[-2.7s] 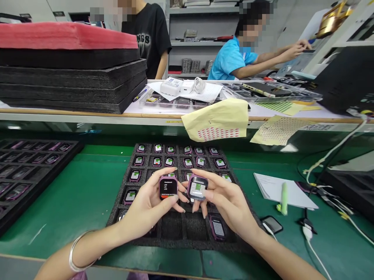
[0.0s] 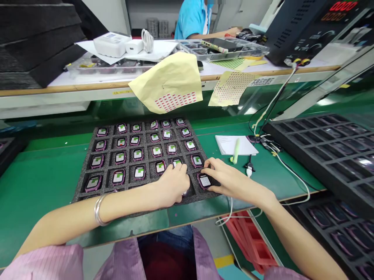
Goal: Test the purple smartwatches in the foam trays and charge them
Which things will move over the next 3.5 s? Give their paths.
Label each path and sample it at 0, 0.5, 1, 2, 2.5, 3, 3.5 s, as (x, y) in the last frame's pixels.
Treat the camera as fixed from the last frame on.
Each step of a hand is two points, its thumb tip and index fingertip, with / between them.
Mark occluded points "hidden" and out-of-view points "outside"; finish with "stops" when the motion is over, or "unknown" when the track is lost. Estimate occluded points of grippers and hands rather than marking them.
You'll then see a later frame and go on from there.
purple smartwatch: (164, 182) (163, 182) (146, 177) (151, 186) (156, 186) (152, 186) (153, 189)
purple smartwatch: (205, 180) (199, 174) (178, 173) (178, 177) (176, 178) (174, 181) (178, 180)
left hand: (179, 194)/(182, 182) (164, 196)/(166, 175) (148, 196)/(154, 169) (151, 199)/(164, 175) (153, 183)/(165, 173) (156, 176)/(165, 174) (153, 178)/(170, 179)
right hand: (213, 184)/(202, 174) (202, 185)/(196, 160) (179, 184)/(173, 163) (179, 172)/(176, 164) (181, 172)/(174, 163) (180, 175)/(173, 164) (180, 176)/(176, 167)

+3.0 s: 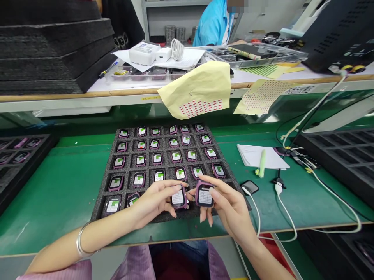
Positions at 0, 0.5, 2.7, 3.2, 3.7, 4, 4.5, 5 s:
purple smartwatch: (178, 197) (182, 201) hidden hidden hidden (170, 210) (168, 206) (167, 209)
left hand: (181, 187)/(189, 185) (179, 188)/(195, 191) unknown

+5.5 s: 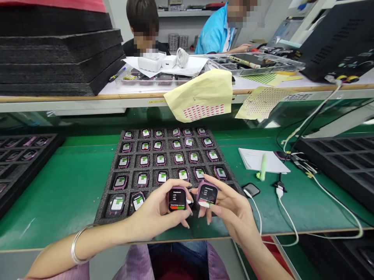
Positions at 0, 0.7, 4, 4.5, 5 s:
black foam tray of watches: (169, 173) (169, 173) outside outside hidden
left hand: (189, 213)/(191, 187) (186, 200)/(190, 189) unknown
right hand: (209, 201)/(205, 174) (207, 209)/(200, 179) outside/(20, 155) (59, 209)/(63, 182) outside

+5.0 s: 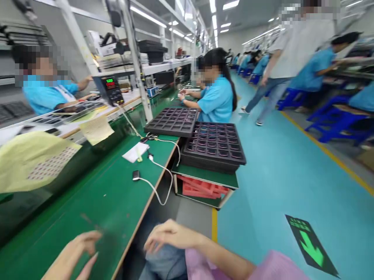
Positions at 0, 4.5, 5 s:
black foam tray of watches: (215, 142) hidden (58, 250)
black charging dock with white cable: (136, 175) (153, 160) (160, 148)
right hand: (154, 235)/(147, 244) (154, 159)/(149, 163) (138, 147)/(136, 149)

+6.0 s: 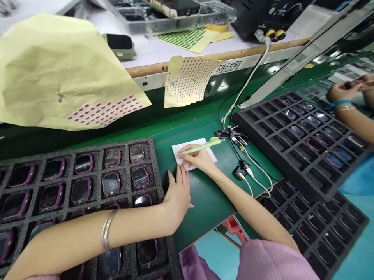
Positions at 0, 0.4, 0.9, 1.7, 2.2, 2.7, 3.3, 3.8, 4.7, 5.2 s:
black foam tray of watches: (79, 210) (79, 210) (79, 210) (79, 210) (79, 210) (102, 217) (129, 225) (126, 208) stops
light green pen: (200, 147) (199, 146) (198, 147) (200, 146) (183, 163) (173, 157) hidden hidden hidden hidden
black charging dock with white cable: (240, 173) (240, 173) (240, 173) (240, 173) (240, 173) (244, 171) (126, 124) (22, 211) (50, 205) (46, 214)
left hand: (191, 202)/(188, 171) (190, 202)/(187, 172) (191, 202)/(188, 172) (191, 202)/(188, 171) (171, 203)/(174, 176) unknown
right hand: (180, 154)/(182, 152) (179, 152)/(182, 156) (178, 152)/(181, 157) (179, 151)/(183, 156) (182, 150)/(175, 145) (251, 186)/(254, 183) unknown

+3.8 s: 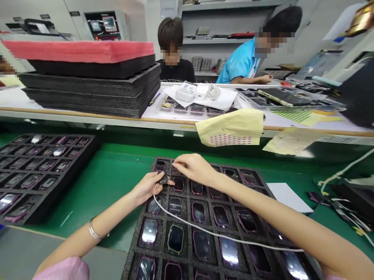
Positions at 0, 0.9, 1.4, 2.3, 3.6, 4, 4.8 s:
black charging dock with white cable: (164, 178) (170, 183) (167, 187) (166, 190) (179, 187) (176, 191) (176, 193)
purple smartwatch: (160, 166) (174, 177) (169, 180) (169, 184) (163, 166) stops
purple smartwatch: (176, 163) (176, 163) (176, 163) (176, 163) (183, 175) (179, 184) (180, 184)
left hand: (169, 173)/(171, 180) (175, 187)/(176, 183) (175, 183)/(174, 187) (173, 185)/(171, 190) (186, 197)/(183, 190) (187, 189)/(185, 190) (187, 192)/(185, 193)
right hand: (173, 167)/(173, 169) (174, 179)/(169, 169) (171, 185)/(165, 175) (169, 189)/(165, 176) (182, 179)/(180, 168) (181, 191)/(176, 179) (182, 194)/(179, 180)

